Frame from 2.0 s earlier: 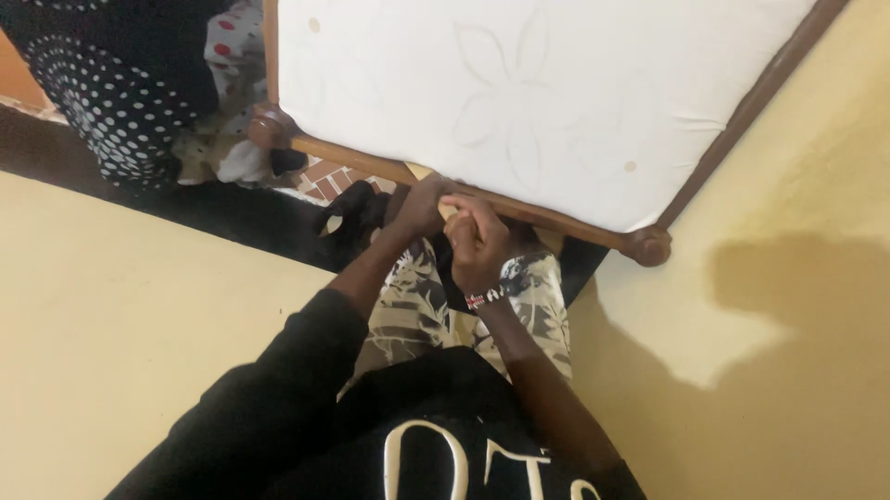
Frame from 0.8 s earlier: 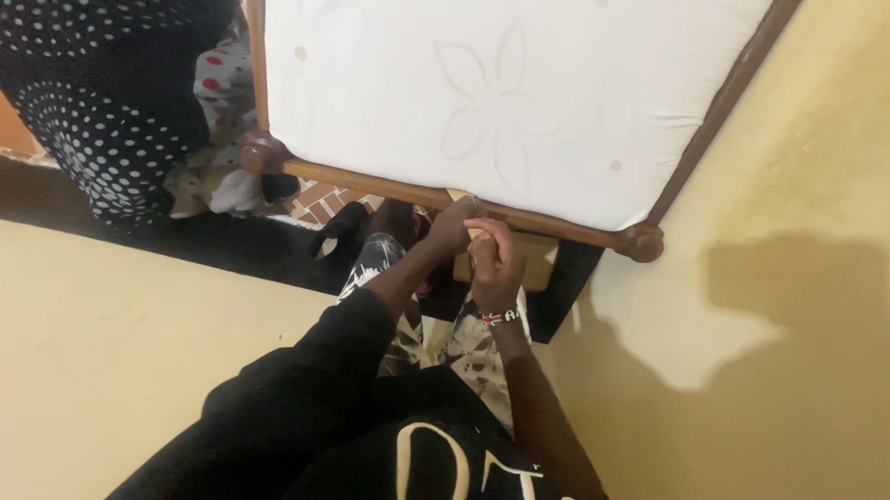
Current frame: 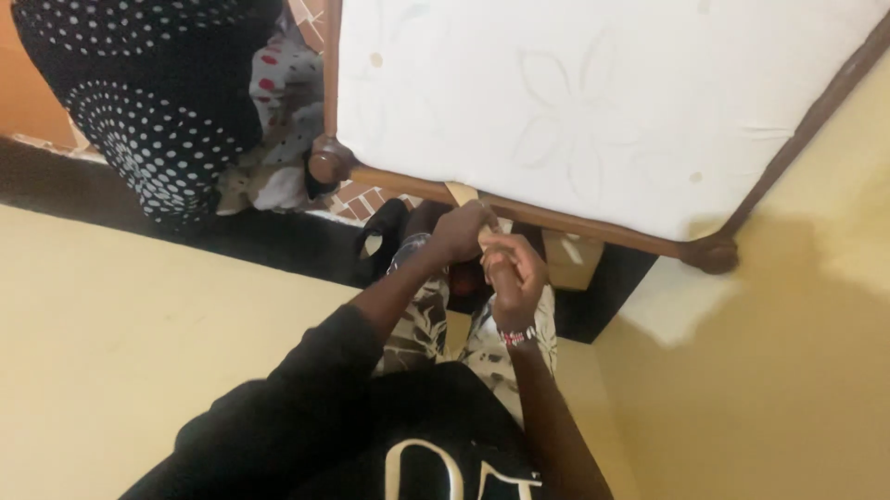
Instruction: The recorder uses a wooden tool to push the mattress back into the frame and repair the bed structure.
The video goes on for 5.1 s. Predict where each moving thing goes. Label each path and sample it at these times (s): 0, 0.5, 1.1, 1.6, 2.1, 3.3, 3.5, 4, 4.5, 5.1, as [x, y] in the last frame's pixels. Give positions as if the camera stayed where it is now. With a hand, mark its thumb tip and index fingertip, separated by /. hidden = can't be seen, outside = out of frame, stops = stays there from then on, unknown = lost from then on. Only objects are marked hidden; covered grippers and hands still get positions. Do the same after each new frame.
wooden spatula: [485, 233] [444, 205] [432, 208] [485, 237] [511, 265] [585, 282] [596, 292] [611, 296] [618, 291] [649, 291]
left hand: [496, 242]/[493, 222] [455, 220]/[450, 215] [448, 215]/[432, 207] [496, 236]/[482, 224] [535, 264]/[509, 260] [606, 285]/[591, 279] [610, 285]/[594, 275] [618, 294]/[606, 277] [626, 285]/[606, 277] [653, 299]/[650, 284]
right hand: [501, 249]/[489, 232] [441, 220]/[429, 214] [446, 223]/[427, 221] [505, 275]/[504, 292] [534, 287]/[520, 310] [607, 295]/[585, 309] [629, 311]/[604, 325] [656, 314]/[632, 335] [667, 310]/[655, 344] [692, 311]/[678, 350]

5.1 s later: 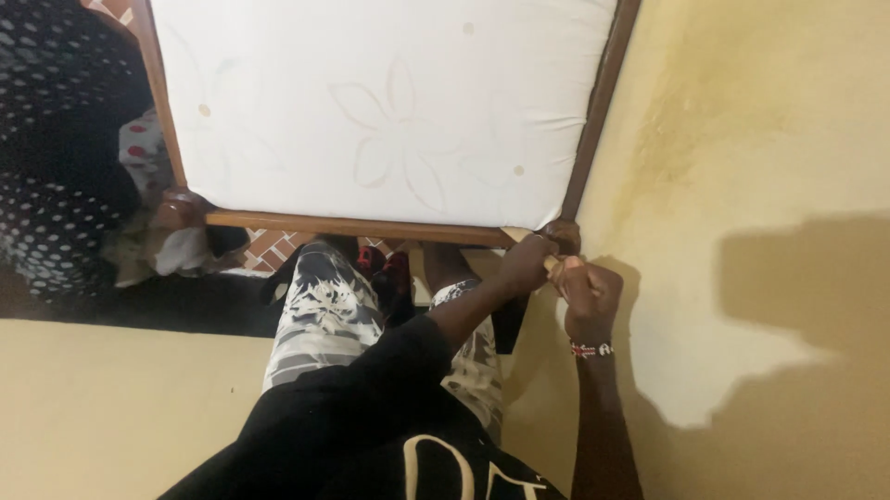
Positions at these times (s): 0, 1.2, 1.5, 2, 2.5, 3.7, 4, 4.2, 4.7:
wooden spatula: [551, 261] [505, 256] [470, 259] [376, 240] [325, 219] [250, 202] [236, 215] [222, 217] [208, 212]
left hand: [565, 273]/[562, 260] [523, 258]/[513, 263] [494, 273]/[494, 263] [407, 250]/[401, 238] [356, 230]/[353, 216] [295, 203]/[290, 198] [282, 226]/[272, 217] [268, 215]/[257, 209] [262, 211]/[248, 210]
right hand: [573, 264]/[571, 302] [469, 268]/[483, 289] [447, 260]/[460, 286] [343, 245]/[358, 268] [287, 218]/[299, 241] [193, 206]/[214, 218] [192, 226]/[212, 235] [178, 227]/[195, 233] [156, 221]/[176, 237]

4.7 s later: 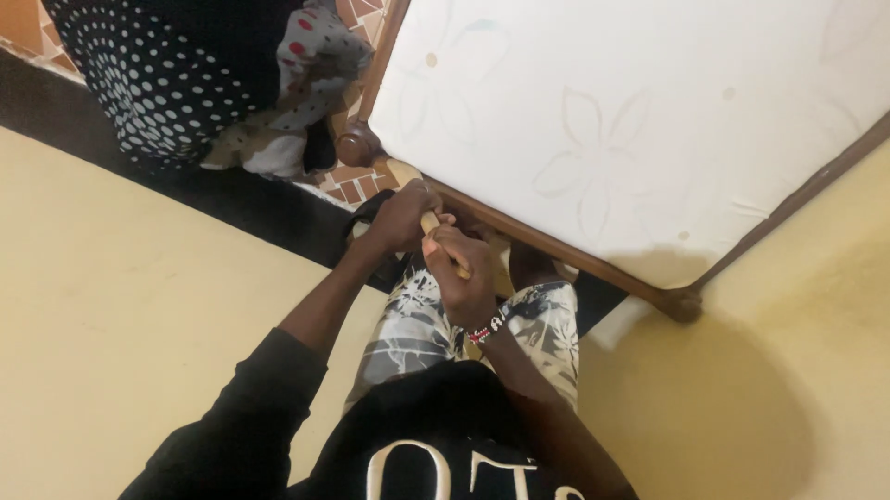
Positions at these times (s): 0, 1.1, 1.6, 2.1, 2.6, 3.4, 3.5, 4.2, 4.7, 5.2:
wooden spatula: [430, 221] [469, 233] [494, 247] [505, 269] [515, 275] [539, 296] [541, 312] [572, 321] [572, 309] [607, 341]
left hand: [452, 223]/[434, 213] [488, 228]/[473, 223] [501, 246]/[490, 226] [514, 263]/[496, 261] [530, 264]/[516, 260] [551, 290]/[542, 279] [553, 305]/[544, 294] [574, 319]/[569, 304] [569, 304]/[568, 290] [529, 296]/[518, 243]
right hand: [430, 242]/[430, 257] [473, 242]/[473, 261] [529, 257]/[518, 279] [510, 292]/[510, 318] [513, 288]/[514, 319] [545, 321]/[541, 346] [550, 325]/[543, 347] [603, 337]/[586, 355] [603, 328]/[586, 337] [610, 360]/[598, 376]

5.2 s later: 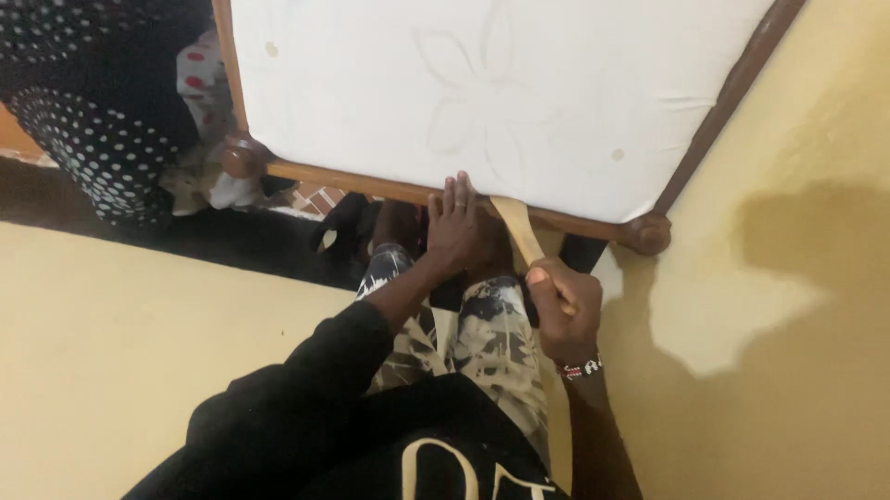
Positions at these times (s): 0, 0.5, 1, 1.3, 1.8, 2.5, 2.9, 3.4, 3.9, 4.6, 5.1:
wooden spatula: [531, 250] [541, 247] [562, 171] [504, 196] [520, 207] [774, 177] [825, 88] outside outside outside outside
left hand: [493, 239]/[467, 189] [481, 252]/[470, 196] [510, 177]/[492, 168] [483, 137]/[499, 161] [520, 182]/[534, 170] [618, 104]/[613, 49] [625, 127]/[633, 33] [667, 33]/outside [668, 10]/outside outside outside
right hand: [537, 268]/[534, 291] [542, 266]/[543, 282] [690, 271]/[651, 305] [528, 296]/[518, 256] [530, 241]/[509, 221] [756, 192]/[773, 190] [805, 107]/[827, 106] outside outside outside outside

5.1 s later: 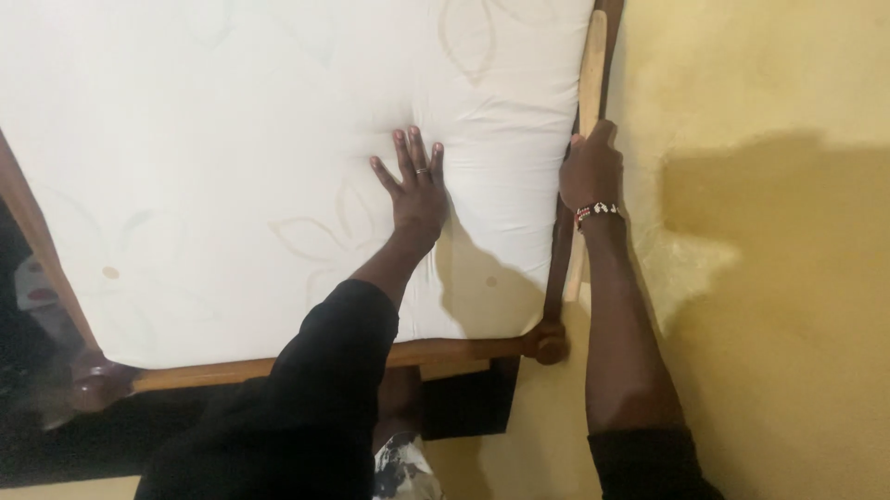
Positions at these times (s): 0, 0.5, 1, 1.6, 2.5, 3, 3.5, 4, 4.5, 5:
wooden spatula: [585, 139] [555, 190] [573, 154] [574, 62] outside outside [591, 29] [575, 64] [567, 59] [561, 62]
left hand: [431, 185]/[435, 143] [429, 191]/[430, 148] [435, 48]/outside [414, 66]/[417, 32] [434, 53]/[430, 30] [445, 51]/[438, 13] [448, 53]/[435, 7] [435, 54]/[429, 7] [424, 44]/[415, 24] [421, 30]/[414, 13]
right hand: [577, 138]/[597, 132] [545, 203]/[561, 202] [560, 166]/[576, 168] [561, 88]/[570, 98] outside outside [580, 47]/[594, 55] [561, 77]/[584, 75] [554, 76]/[571, 84] [552, 91]/[563, 109]

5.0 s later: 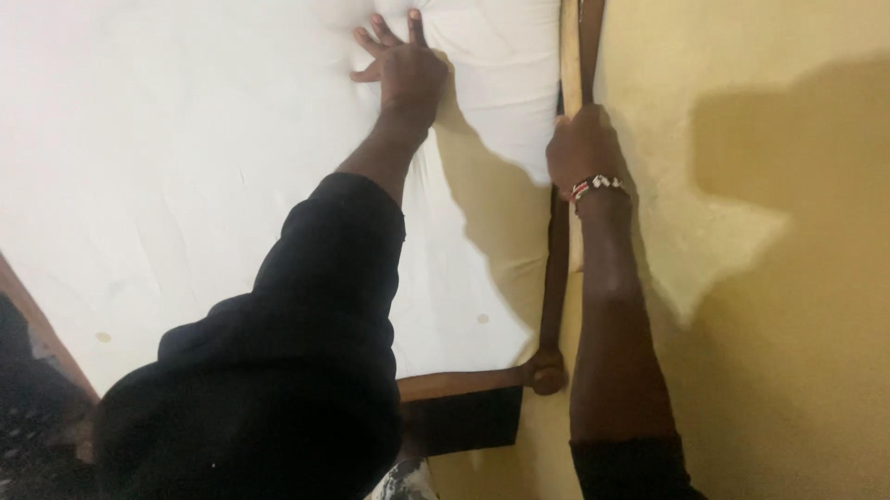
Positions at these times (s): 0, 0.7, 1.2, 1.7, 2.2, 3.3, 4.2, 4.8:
wooden spatula: [572, 94] [545, 135] [560, 215] [562, 256] [564, 291] [579, 329] [588, 375] [589, 381]
left hand: [422, 73]/[414, 56] [402, 110]/[389, 69] [445, 262]/[412, 177] [446, 273]/[414, 189] [418, 307]/[422, 227] [448, 317]/[448, 262] [479, 362]/[466, 287] [469, 352]/[462, 303]
right hand: [563, 126]/[579, 142] [538, 148]/[548, 156] [548, 221]/[560, 231] [549, 261]/[569, 254] [560, 304]/[572, 298] [575, 336]/[590, 332] [580, 384]/[598, 371] [580, 393]/[587, 396]

